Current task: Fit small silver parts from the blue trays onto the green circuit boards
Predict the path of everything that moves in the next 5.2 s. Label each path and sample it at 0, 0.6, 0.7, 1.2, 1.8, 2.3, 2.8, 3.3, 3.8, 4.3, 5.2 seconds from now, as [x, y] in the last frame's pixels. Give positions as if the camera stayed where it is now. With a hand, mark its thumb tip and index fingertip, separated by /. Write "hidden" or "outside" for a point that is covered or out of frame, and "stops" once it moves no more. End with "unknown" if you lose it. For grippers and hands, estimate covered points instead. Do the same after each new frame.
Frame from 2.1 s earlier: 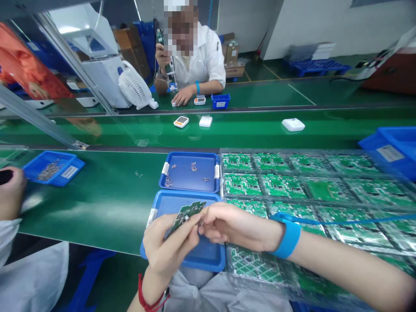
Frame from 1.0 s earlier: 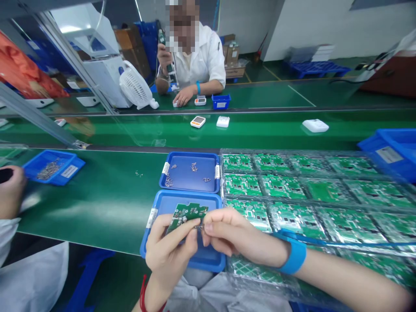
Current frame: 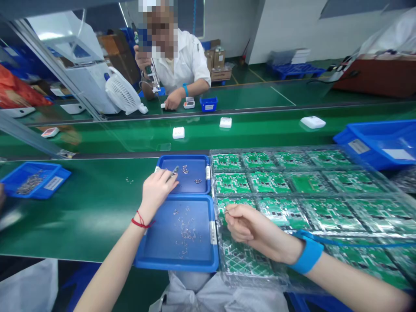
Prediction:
green circuit board: [172, 175] [201, 238] [202, 248] [207, 288] outside [228, 275] [229, 282] [235, 286] [244, 300] [247, 306] [245, 305]
small silver spring contact: [226, 211] hidden hidden hidden hidden [262, 289] [260, 275] [273, 284] [261, 282] [256, 280] [255, 282]
left hand: [176, 178]/[177, 177] [206, 245]/[212, 240] [208, 250]/[214, 247] [213, 282]/[222, 288] outside [225, 287]/[236, 282] [231, 284]/[224, 265] [239, 287]/[228, 281] [246, 297]/[250, 278] [245, 305]/[248, 273] [247, 306]/[245, 271]
right hand: [226, 212]/[236, 225] [217, 249]/[224, 267] [218, 252]/[226, 273] [222, 295]/[217, 288] outside [265, 288]/[258, 277] [263, 275]/[256, 267] [276, 287]/[269, 282] [266, 288]/[254, 279] [263, 287]/[250, 275] [259, 281]/[262, 295]

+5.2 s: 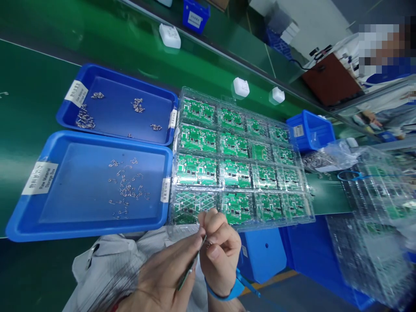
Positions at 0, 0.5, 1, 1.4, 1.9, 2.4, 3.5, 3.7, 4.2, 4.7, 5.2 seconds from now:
green circuit board: [191, 265] [190, 271] [181, 292] outside [179, 290] [179, 281] [178, 276] [180, 274] [180, 274] [179, 272] [163, 266]
left hand: [191, 260]/[201, 234] [190, 276]/[201, 250] outside outside/[192, 298] [181, 291]/[195, 275] [180, 280]/[193, 267] [178, 276]/[190, 264] [180, 275]/[190, 262] [176, 274]/[190, 262] [178, 271]/[190, 260] [167, 265]/[167, 247]
right hand: [216, 246]/[211, 251] [218, 258]/[212, 255] [148, 207]/[155, 209] [147, 193]/[153, 204] [148, 194]/[157, 204] [151, 187]/[156, 193] [151, 191]/[151, 194] [150, 193]/[141, 192] [141, 189]/[142, 191] [151, 194]/[150, 189] [146, 197]/[151, 197]

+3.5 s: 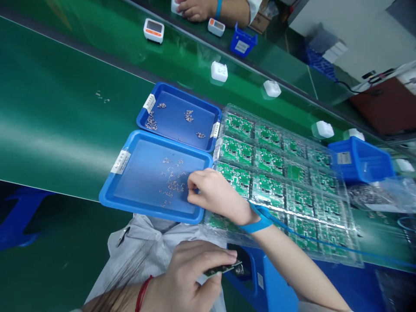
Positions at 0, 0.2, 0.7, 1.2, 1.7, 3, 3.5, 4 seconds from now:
green circuit board: [222, 269] [223, 268] [222, 267] [221, 266] [210, 255] [197, 218] [200, 224] [206, 221]
small silver spring contact: hidden hidden [183, 186] hidden hidden [215, 221] [218, 214] [213, 212]
left hand: [220, 269]/[235, 260] [221, 269]/[235, 259] [217, 268]/[234, 259] [217, 266]/[234, 257] [208, 257]/[219, 238] [200, 222]/[212, 220] [196, 224]/[204, 205] [197, 223]/[212, 212]
right hand: [192, 189]/[192, 192] [193, 191]/[186, 188] [186, 185]/[185, 187] [191, 192]/[190, 188] [187, 193]/[191, 194] [219, 225]/[217, 234] [222, 213]/[220, 226] [218, 213]/[213, 221]

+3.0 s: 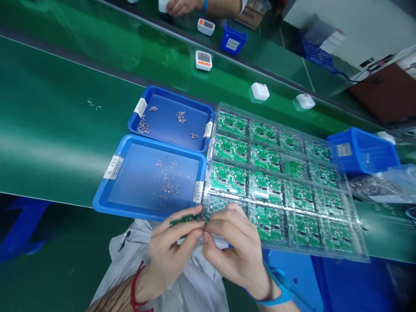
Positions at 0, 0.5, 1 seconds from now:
green circuit board: [188, 220] [192, 226] [198, 222]
small silver spring contact: [205, 222] [209, 215] [205, 213]
left hand: [192, 223]/[204, 221] [190, 226]/[194, 207] [190, 225]/[201, 214]
right hand: [210, 226]/[207, 235] [213, 214]/[212, 227] [210, 214]/[205, 222]

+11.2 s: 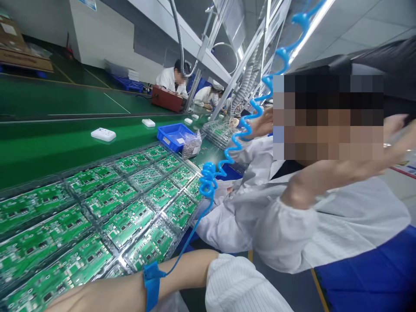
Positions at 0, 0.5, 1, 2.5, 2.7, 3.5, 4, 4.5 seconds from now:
small silver spring contact: hidden hidden hidden [80, 289] [80, 291] [72, 289] [68, 290] [61, 293]

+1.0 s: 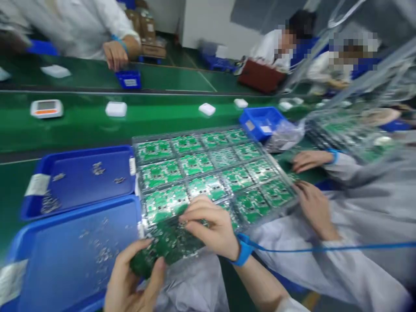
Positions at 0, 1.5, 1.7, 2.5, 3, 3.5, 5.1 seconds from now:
green circuit board: [162, 244] [167, 225] [165, 224] [172, 232] [173, 233] [175, 233] [168, 234]
small silver spring contact: hidden [190, 214] [189, 215] [187, 211] [186, 210] [182, 209] hidden
left hand: [162, 255]/[143, 243] [160, 223]/[144, 219] [158, 224]/[144, 218] [167, 238]/[159, 235] unknown
right hand: [183, 224]/[178, 224] [191, 213]/[188, 212] [191, 214]/[187, 213] [190, 210]/[185, 213] [189, 210]/[183, 211] [189, 210]/[180, 209] [169, 238]/[175, 250]

